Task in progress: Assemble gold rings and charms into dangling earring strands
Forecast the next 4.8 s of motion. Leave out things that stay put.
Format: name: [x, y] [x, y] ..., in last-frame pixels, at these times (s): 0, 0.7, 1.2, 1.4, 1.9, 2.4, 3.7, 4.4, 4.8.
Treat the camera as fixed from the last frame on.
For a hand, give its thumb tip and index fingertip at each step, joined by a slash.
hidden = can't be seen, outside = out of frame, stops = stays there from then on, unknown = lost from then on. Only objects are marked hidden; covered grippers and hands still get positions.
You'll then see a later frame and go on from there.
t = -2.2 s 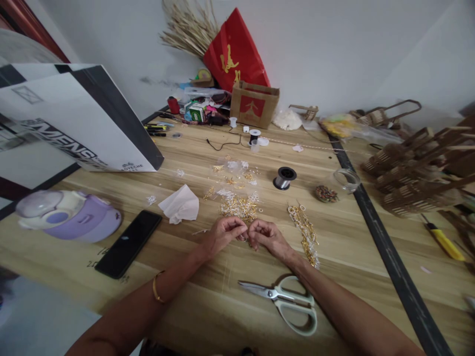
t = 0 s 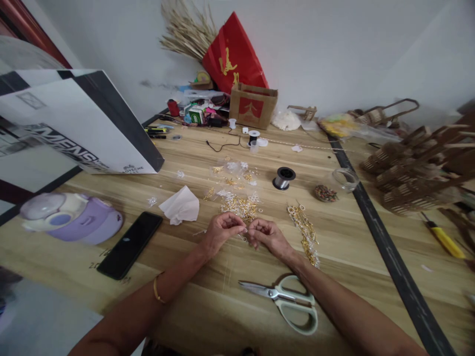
left hand: [247, 229]/[244, 225] [247, 231]/[246, 229] [247, 232]/[247, 232] [247, 232]/[247, 232] [245, 233]/[246, 232] [243, 235]/[247, 233] [247, 239]/[245, 238] [246, 235]/[244, 238] [245, 234]/[244, 235]

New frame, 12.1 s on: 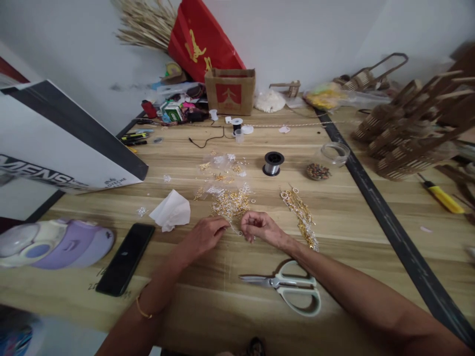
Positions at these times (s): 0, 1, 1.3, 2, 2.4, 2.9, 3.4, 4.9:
left hand: [226, 230]/[232, 233] [238, 224]/[240, 227] [239, 225]/[241, 218] [241, 226]/[244, 215] [241, 226]/[244, 216] [239, 228]/[240, 222] [240, 229]/[242, 233] [239, 225]/[237, 228]

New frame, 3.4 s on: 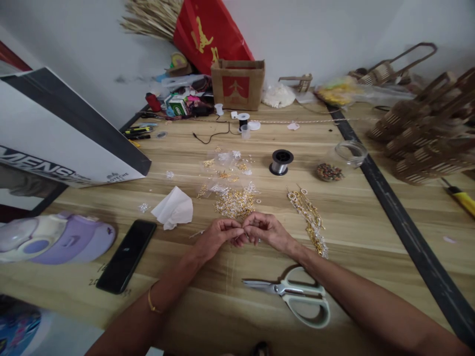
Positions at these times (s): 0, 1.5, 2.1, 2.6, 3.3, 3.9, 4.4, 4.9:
left hand: [245, 232]/[246, 236] [244, 227]/[242, 230] [244, 228]/[242, 231] [244, 228]/[242, 231] [243, 228]/[242, 231] [241, 227]/[240, 228] [242, 223]/[241, 224] [246, 224]/[243, 225]

